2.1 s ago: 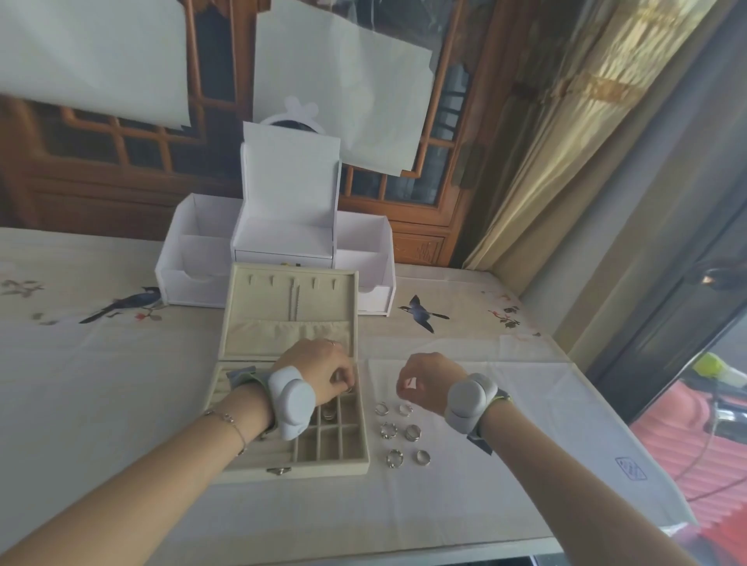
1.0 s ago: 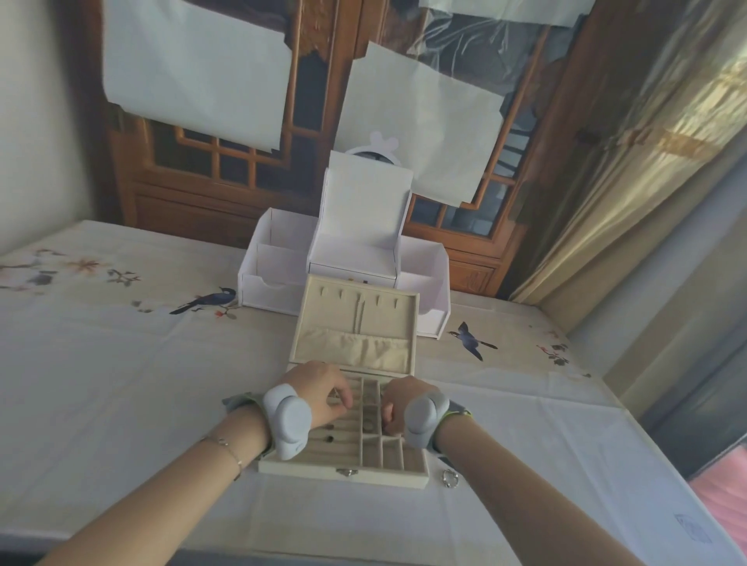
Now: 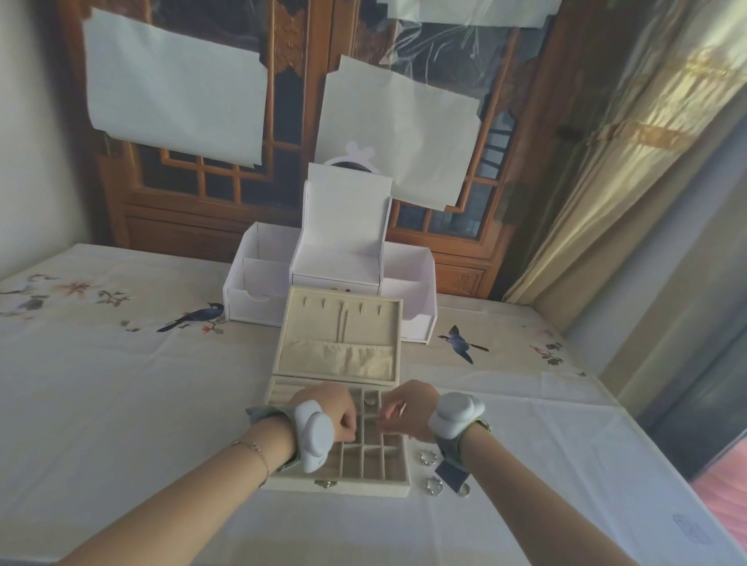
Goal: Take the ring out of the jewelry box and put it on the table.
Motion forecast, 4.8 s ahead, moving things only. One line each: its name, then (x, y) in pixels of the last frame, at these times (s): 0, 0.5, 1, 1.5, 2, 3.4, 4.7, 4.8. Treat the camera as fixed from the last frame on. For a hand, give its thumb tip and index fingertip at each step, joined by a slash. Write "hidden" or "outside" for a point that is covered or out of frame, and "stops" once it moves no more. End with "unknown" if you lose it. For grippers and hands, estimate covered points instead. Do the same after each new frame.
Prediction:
wide silver ring: hidden hidden hidden hidden (355, 292) (402, 329) hidden hidden
ridged silver ring: hidden hidden (388, 387) (379, 352) (390, 283) (443, 326) (444, 404) (444, 405)
left hand: (350, 427)/(343, 431) (349, 425)/(351, 433) (347, 410)/(348, 416) (354, 344)/(355, 360) (352, 292)/(368, 288) (401, 327)/(409, 338) (418, 402)/(425, 407) (419, 402)/(425, 408)
right hand: (377, 423)/(381, 428) (385, 415)/(387, 419) (385, 392)/(388, 395) (383, 338)/(372, 355) (392, 294)/(374, 285) (434, 334)/(430, 333) (443, 405)/(439, 410) (442, 406)/(438, 411)

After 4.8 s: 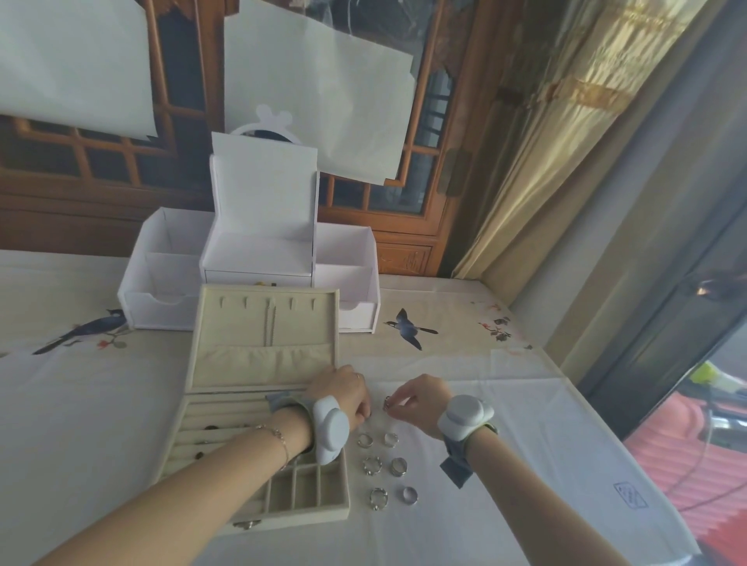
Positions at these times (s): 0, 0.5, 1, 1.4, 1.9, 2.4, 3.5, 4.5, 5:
dark silver band ring: (309, 411) (309, 411) (309, 411) (309, 411) (309, 411) (309, 411) hidden (300, 372) (261, 301)
silver band ring: (325, 418) (325, 418) (325, 418) (325, 418) hidden hidden (340, 388) (314, 380) (288, 304)
left hand: (362, 402)/(370, 406) (342, 363)/(348, 364) (311, 368)/(314, 370) (300, 368)/(305, 370) (274, 371)/(284, 371) (270, 382)/(278, 382) (310, 402)/(308, 399) (298, 366)/(297, 367) (259, 302)/(281, 308)
right hand: (388, 403)/(384, 409) (389, 397)/(392, 405) (389, 410)/(387, 417) (353, 393)/(348, 396) (335, 407)/(334, 404) (339, 399)/(342, 409) (343, 386)/(345, 387) (313, 372)/(323, 381) (291, 311)/(285, 308)

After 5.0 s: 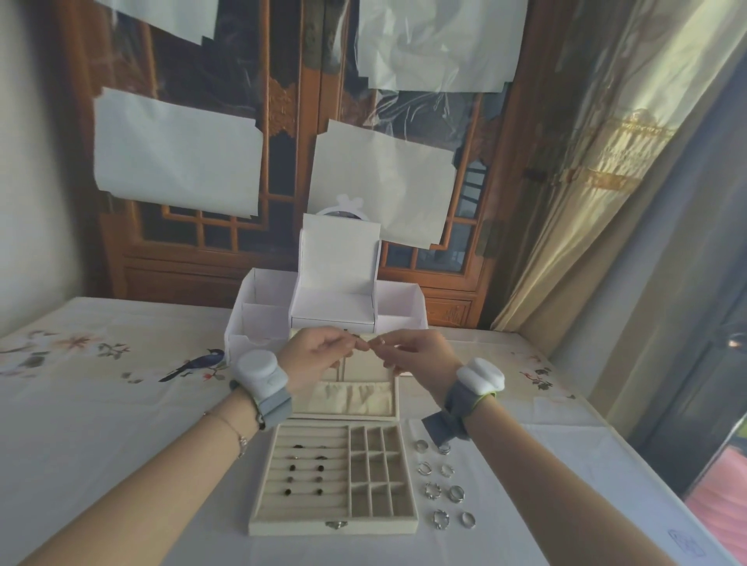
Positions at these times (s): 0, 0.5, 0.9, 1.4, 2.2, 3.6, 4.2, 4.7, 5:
dark silver band ring: (357, 338) (367, 325) (369, 325) (369, 322) (407, 381) (420, 427) stops
silver band ring: (378, 341) (389, 323) (391, 320) (394, 322) (441, 374) (446, 401) (439, 419) (437, 427) (437, 428)
left hand: (352, 340)/(369, 345) (364, 333)/(379, 327) (363, 329)/(377, 323) (364, 319)/(377, 328) (407, 377)/(408, 388) (413, 407)/(420, 417) (386, 391)/(389, 399) (369, 399)/(374, 406) (362, 406)/(367, 410)
right hand: (375, 347)/(370, 346) (379, 335)/(375, 318) (377, 332)/(376, 313) (380, 334)/(377, 323) (438, 366)/(437, 380) (444, 396)/(444, 402) (439, 417)/(438, 422) (439, 429)/(436, 435) (438, 407)/(433, 413)

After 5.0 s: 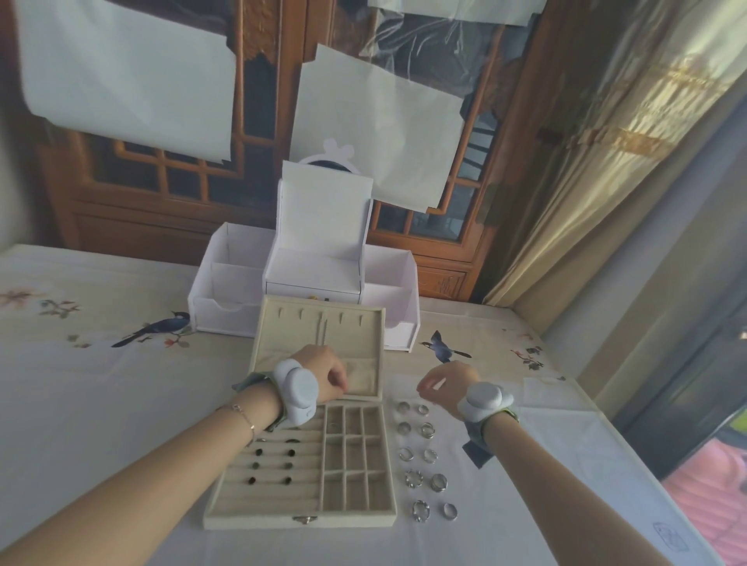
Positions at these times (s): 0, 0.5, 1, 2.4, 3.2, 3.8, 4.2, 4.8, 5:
thin silver ring: hidden hidden hidden hidden (342, 298) (332, 300) (339, 312) (386, 357) (402, 367)
thin silver ring: hidden hidden hidden hidden (363, 309) (358, 310) (366, 321) (423, 355) (437, 362)
left hand: (340, 385)/(346, 388) (338, 422)/(334, 425) (337, 429)/(333, 416) (349, 388)/(347, 383) (340, 309)/(351, 305) (329, 313)/(340, 311) (336, 322)/(346, 314) (388, 360)/(385, 362) (404, 370)/(399, 369)
right hand: (425, 387)/(418, 393) (352, 427)/(350, 431) (360, 437)/(363, 430) (348, 389)/(353, 391) (356, 322)/(350, 311) (351, 321)/(351, 315) (359, 331)/(357, 321) (424, 345)/(417, 356) (439, 353)/(432, 363)

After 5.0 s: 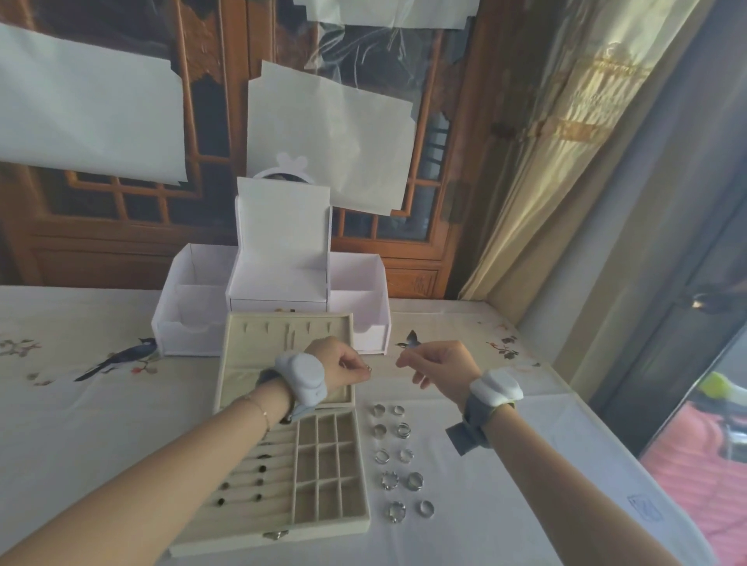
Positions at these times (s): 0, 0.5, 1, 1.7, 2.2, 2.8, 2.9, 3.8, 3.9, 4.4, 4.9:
thin silver ring: (369, 370) hidden hidden (373, 396) stops
thin silver ring: (400, 361) (409, 374) (404, 383) (395, 394) hidden hidden hidden (381, 405) stops
left hand: (371, 372)/(367, 372) (374, 378)/(375, 379) (367, 385)/(369, 392) (342, 353)/(346, 363) (309, 363)/(315, 373) (241, 430)/(244, 438) (231, 450)/(236, 451) (217, 483)/(234, 482) (218, 484)/(233, 489) (222, 496)/(232, 479) (221, 494)/(234, 486)
right hand: (403, 351)/(398, 363) (409, 370)/(409, 374) (404, 377)/(403, 382) (398, 388)/(400, 394) (399, 386)/(399, 388) (309, 411)/(309, 416) (291, 433)/(293, 435) (263, 488)/(256, 489) (260, 492)/(258, 490) (273, 492)/(261, 494) (274, 481)/(266, 493)

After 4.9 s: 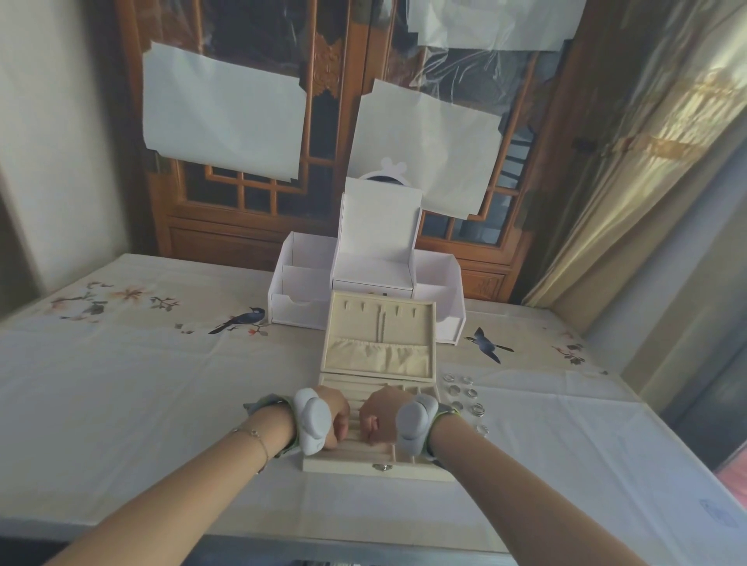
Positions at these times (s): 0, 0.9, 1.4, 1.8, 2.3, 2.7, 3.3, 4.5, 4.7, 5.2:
black stud earring: hidden hidden hidden (370, 342) (392, 242) (416, 225) (416, 243) hidden hidden hidden
black stud earring: hidden hidden hidden (381, 338) (424, 239) (458, 228) (452, 247) hidden hidden hidden
left hand: (336, 431)/(341, 429) (334, 437)/(340, 441) (349, 409)/(356, 411) (371, 349)/(371, 342) (390, 266)/(403, 236) (412, 257)/(428, 218) (409, 265)/(427, 238) (528, 452)/(533, 454) (530, 458)/(539, 465) (523, 464)/(534, 475)
right hand: (373, 430)/(372, 435) (378, 427)/(374, 434) (380, 411)/(369, 419) (387, 341)/(379, 333) (431, 260)/(417, 233) (470, 243)/(445, 211) (466, 259)/(439, 233) (560, 463)/(554, 460) (574, 471)/(558, 475) (559, 483)/(557, 487)

